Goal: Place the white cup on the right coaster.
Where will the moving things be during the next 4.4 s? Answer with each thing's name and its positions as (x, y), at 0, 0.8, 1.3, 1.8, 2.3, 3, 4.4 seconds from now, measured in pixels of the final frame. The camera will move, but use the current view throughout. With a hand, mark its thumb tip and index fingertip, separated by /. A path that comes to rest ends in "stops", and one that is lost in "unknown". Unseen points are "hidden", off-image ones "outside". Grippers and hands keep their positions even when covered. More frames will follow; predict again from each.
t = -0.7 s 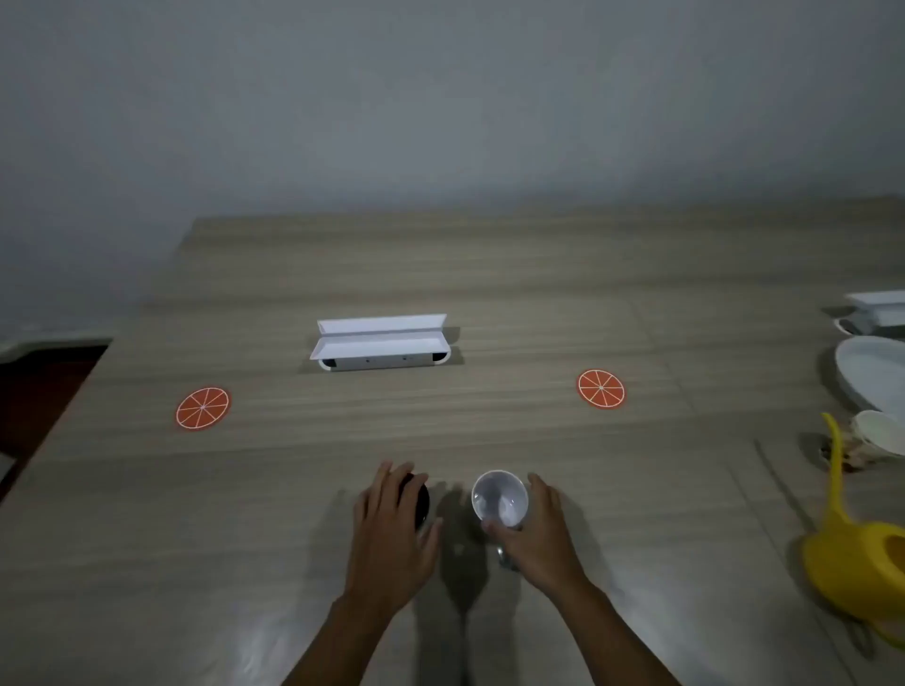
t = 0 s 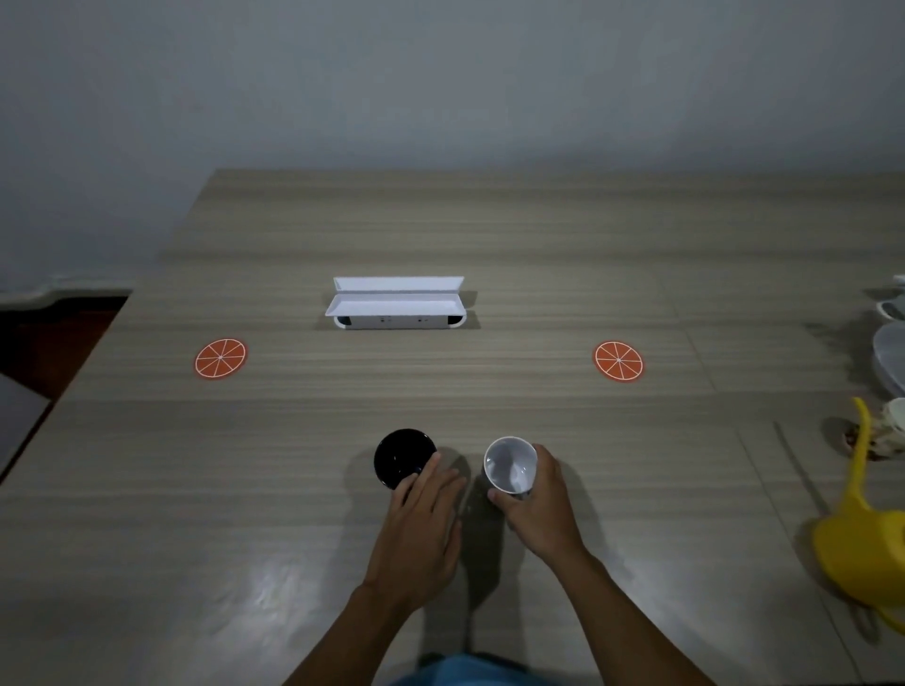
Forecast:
white cup: (509, 471) (580, 477) (584, 480) (592, 472) (627, 425) (637, 329) (635, 340)
left hand: (458, 522)/(463, 484) (512, 555)/(510, 494) (522, 564)/(506, 477) (539, 515)/(531, 442) (560, 424)/(518, 388) (551, 422)/(514, 390) (549, 425)/(513, 392)
right hand: (488, 496)/(522, 449) (554, 494)/(592, 456) (559, 499)/(596, 459) (567, 490)/(610, 452) (600, 436)/(643, 406) (623, 331)/(657, 315) (621, 349)/(664, 325)

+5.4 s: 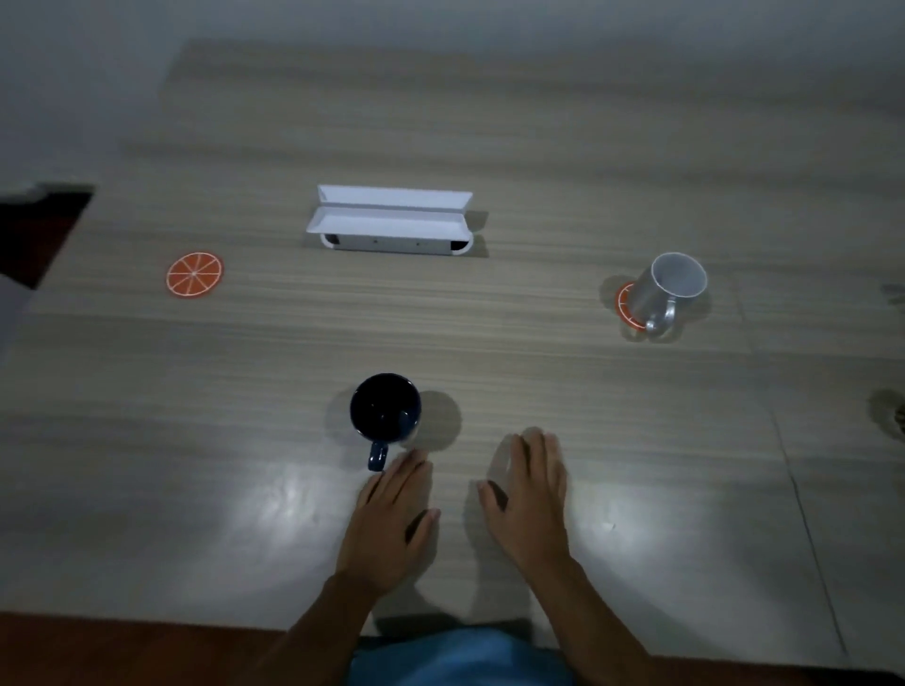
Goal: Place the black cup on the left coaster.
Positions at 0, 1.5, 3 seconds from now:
black cup: (386, 410) (364, 400) (155, 242)
left hand: (435, 506)/(422, 460) (330, 427)/(327, 410) (144, 267)/(146, 275)
right hand: (483, 478)/(516, 436) (391, 457)/(442, 411) (303, 405)/(337, 365)

